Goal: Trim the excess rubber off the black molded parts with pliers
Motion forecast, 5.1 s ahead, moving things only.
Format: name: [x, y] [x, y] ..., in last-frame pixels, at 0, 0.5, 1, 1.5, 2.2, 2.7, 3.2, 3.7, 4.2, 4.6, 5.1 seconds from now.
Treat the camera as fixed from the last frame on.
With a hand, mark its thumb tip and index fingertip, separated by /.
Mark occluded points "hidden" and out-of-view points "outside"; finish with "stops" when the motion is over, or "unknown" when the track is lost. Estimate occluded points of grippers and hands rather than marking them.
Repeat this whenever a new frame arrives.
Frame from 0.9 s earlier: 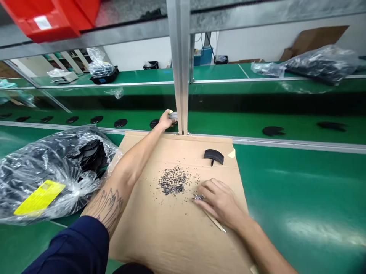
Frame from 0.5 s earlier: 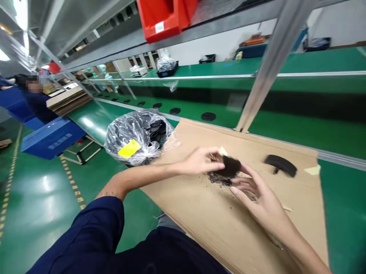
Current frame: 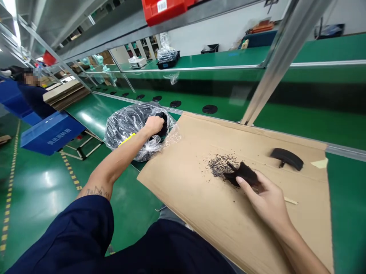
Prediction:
cream-handled cutting pliers: [269, 202] [269, 202] [269, 202] [269, 202] [269, 202] [269, 202] [269, 202] [261, 204] [269, 183] [253, 189] [251, 195]
curved black molded part: [243, 175] [244, 178] [247, 180] [246, 183] [238, 181] [236, 182] [236, 183] [226, 169] [223, 168] [225, 171] [226, 175]
black round disc: [162, 120] [217, 155] [233, 175] [235, 179] [226, 176] [228, 180] [227, 180] [221, 169] [219, 169] [221, 170] [223, 174]
left hand: [164, 126]/[162, 127] [217, 151]/[213, 151] [232, 169]/[222, 170] [233, 172]/[230, 173] [237, 182]/[239, 173] [238, 185]/[242, 178] [238, 187]/[244, 178] [233, 175]/[235, 167] [233, 173]/[231, 167] [234, 177]/[234, 169] [234, 183]/[236, 172]
right hand: [237, 175]/[238, 174] [238, 179]/[236, 171] [237, 177]/[237, 177] [238, 179]/[241, 184] [237, 182]/[234, 177] [236, 184]/[232, 180] [234, 185]/[230, 183] [241, 197]/[245, 174] [261, 182]/[259, 167] [244, 187]/[245, 173] [244, 190]/[245, 173]

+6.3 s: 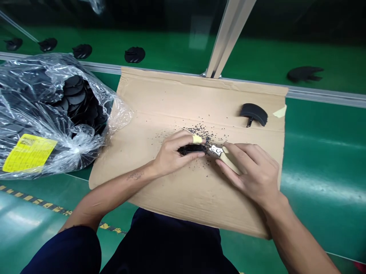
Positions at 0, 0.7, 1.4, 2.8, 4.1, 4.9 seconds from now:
cream-handled cutting pliers: [224, 156] [214, 170] [230, 159] [229, 162] [247, 167] [242, 164]
curved black molded part: [193, 149] [199, 153] [204, 155] [206, 160] [184, 51] [165, 50]
black round disc: [189, 150] [195, 153] [200, 155] [202, 159] [184, 51] [165, 50]
left hand: [206, 153]/[206, 142] [200, 152]/[206, 145] [193, 149]/[206, 147] [198, 155]/[212, 150] [171, 57]/[178, 52] [164, 77]/[167, 80]
right hand: [218, 158]/[222, 143] [209, 168]/[210, 160] [222, 159]/[225, 144] [224, 158]/[223, 146] [235, 154]/[235, 145] [272, 119]/[264, 119]

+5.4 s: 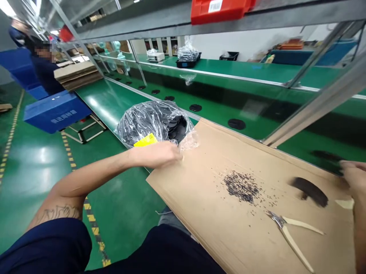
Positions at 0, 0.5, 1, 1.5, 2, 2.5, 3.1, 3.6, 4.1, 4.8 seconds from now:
curved black molded part: [328, 159] [357, 198] [297, 202] [280, 200] [276, 200] [261, 199] [256, 218] stops
black round disc: hidden hidden hidden hidden [184, 147] [190, 149] [246, 203] [251, 210] [253, 211] [253, 212]
left hand: [175, 160]/[172, 163] [179, 125]/[182, 120] [180, 138]/[182, 130] [180, 127]/[180, 119] [186, 152]/[186, 145] [197, 145]/[190, 147] [256, 204]/[262, 198] [256, 205]/[260, 201] stops

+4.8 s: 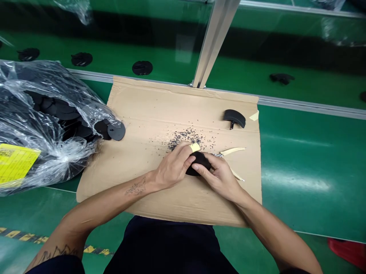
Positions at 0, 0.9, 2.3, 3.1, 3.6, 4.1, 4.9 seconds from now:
cream-handled cutting pliers: [228, 158] [228, 158] [225, 152] [210, 157] [210, 160] [212, 154] [206, 168]
curved black molded part: [202, 163] [196, 164] [181, 149] [188, 152] [187, 157] [187, 156] [185, 149]
black round disc: [196, 164] [190, 163] [177, 150] [184, 152] [183, 158] [183, 156] [181, 149]
left hand: [195, 158]/[201, 148] [199, 169]/[203, 152] [190, 151]/[191, 141] [193, 158]/[192, 152] [193, 161]/[192, 155] [195, 159]/[196, 151] [190, 149]/[186, 141]
right hand: [191, 162]/[189, 160] [196, 163]/[191, 156] [223, 157]/[223, 138] [204, 161]/[202, 145] [206, 162]/[203, 147] [206, 155]/[210, 143] [201, 170]/[199, 157]

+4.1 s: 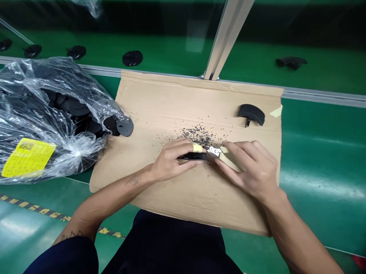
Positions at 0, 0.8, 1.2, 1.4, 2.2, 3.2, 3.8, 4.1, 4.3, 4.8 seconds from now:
cream-handled cutting pliers: [224, 156] [216, 172] [211, 181] [233, 164] [225, 162] [230, 160] [227, 163] [227, 162] [227, 162] [230, 162]
curved black molded part: [196, 156] [193, 149] [199, 157] [198, 154] [203, 161] stops
black round disc: [191, 156] [189, 149] [196, 157] [194, 153] [199, 161] stops
left hand: [204, 161]/[205, 152] [199, 150]/[196, 140] [195, 152]/[204, 149] [194, 150]/[205, 146] [201, 158]/[210, 151] [202, 161]/[209, 154] stops
right hand: [217, 157]/[222, 143] [211, 172]/[209, 159] [206, 178]/[209, 165] [219, 162]/[227, 149] [220, 160]/[219, 147] [222, 159]/[224, 147] stops

